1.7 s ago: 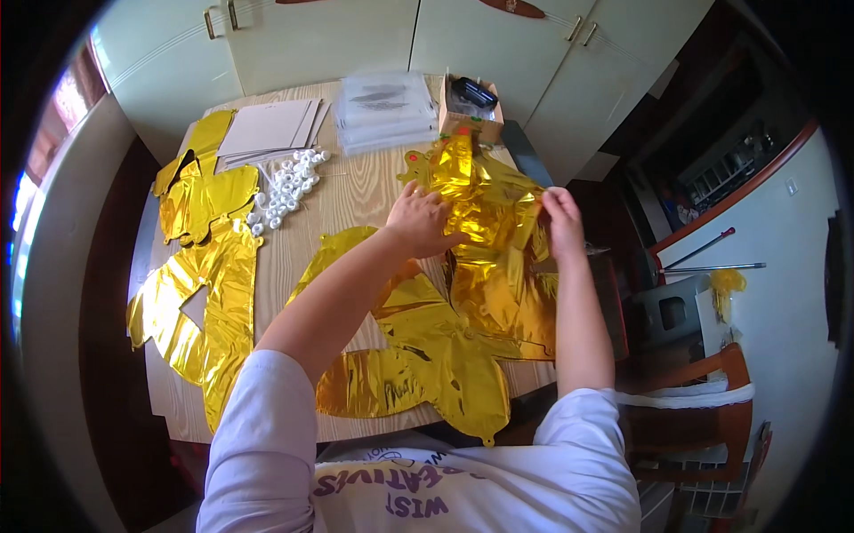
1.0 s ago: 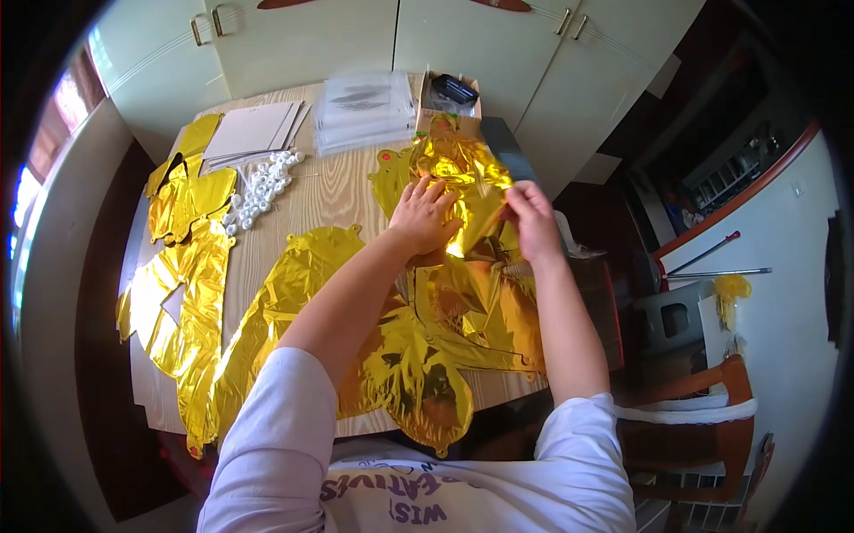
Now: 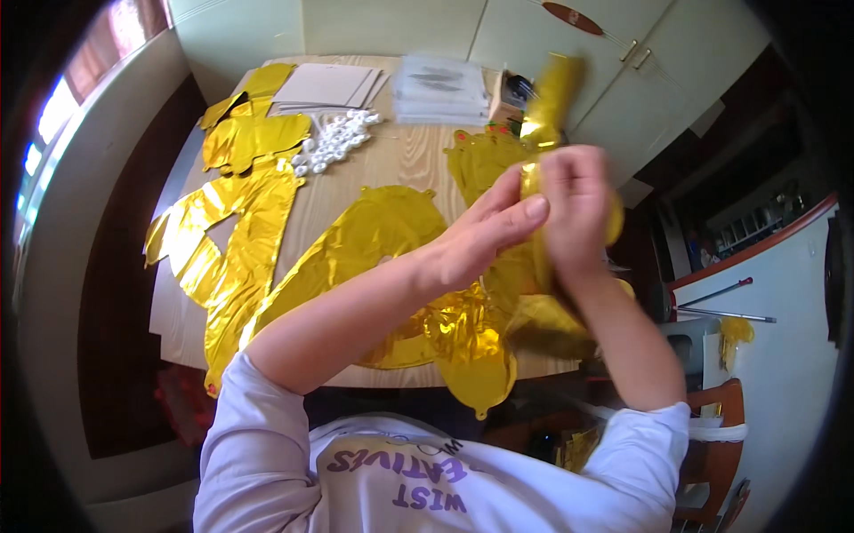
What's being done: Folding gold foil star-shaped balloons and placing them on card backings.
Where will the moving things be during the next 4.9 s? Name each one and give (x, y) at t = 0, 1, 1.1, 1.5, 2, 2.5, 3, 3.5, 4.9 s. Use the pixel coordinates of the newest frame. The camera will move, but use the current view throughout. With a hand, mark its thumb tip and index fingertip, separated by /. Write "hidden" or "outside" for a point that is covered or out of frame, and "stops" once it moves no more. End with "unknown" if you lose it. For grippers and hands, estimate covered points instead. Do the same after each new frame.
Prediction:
gold foil balloon: (550, 247) (387, 280) (364, 270) (317, 263) stops
gold foil balloon: (254, 140) (254, 140) (254, 140) (257, 129) (258, 135) (260, 134) (262, 129) (258, 130) (175, 64)
left hand: (531, 192)/(543, 187) (250, 177)/(248, 172) (252, 176)/(250, 174) (249, 154)/(242, 153) (247, 173)/(257, 165) (262, 176)/(264, 165) (259, 152)/(253, 155) (248, 152)/(244, 131) (128, 63)/(133, 58)
right hand: (563, 152)/(564, 159) (393, 215)/(404, 197) (378, 198)/(385, 183) (277, 161)/(277, 160) (272, 165)/(275, 150) (273, 165)/(280, 148) (265, 159)/(268, 156) (262, 160)/(267, 158) (236, 114)/(257, 62)

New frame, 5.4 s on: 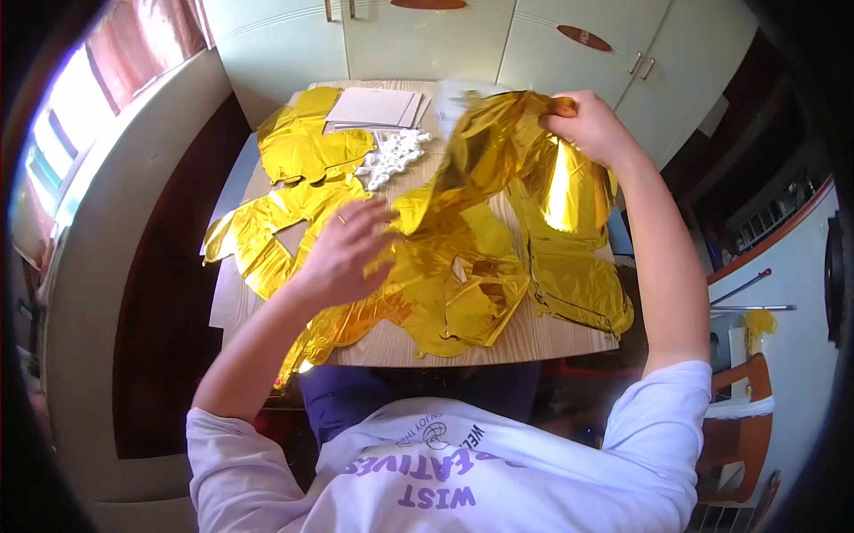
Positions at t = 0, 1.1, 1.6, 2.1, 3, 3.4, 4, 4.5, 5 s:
gold foil balloon: (514, 153) (454, 277) (463, 280) (460, 272) (467, 287) (461, 286) stops
left hand: (389, 255)/(396, 220) (413, 332)/(412, 305) (428, 234)/(435, 215) (413, 232)/(415, 214) (417, 326)/(423, 289) (419, 329)/(425, 291) (422, 325)/(429, 287) (427, 334)/(441, 302) (422, 333)/(440, 301)
right hand: (544, 114)/(549, 110) (489, 342)/(489, 336) (481, 351)/(481, 343) (496, 361)/(494, 350) (504, 386)/(495, 391) (506, 375)/(492, 375) (510, 370)/(498, 381) (521, 355)/(522, 358) (446, 381)/(447, 359)

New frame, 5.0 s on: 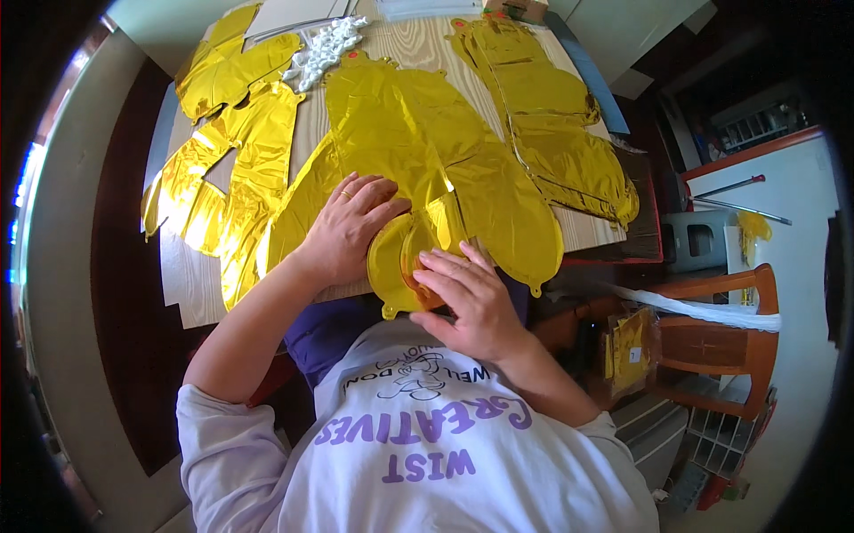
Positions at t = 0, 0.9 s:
right hand: (429, 302)/(427, 275) (461, 248)/(451, 215)

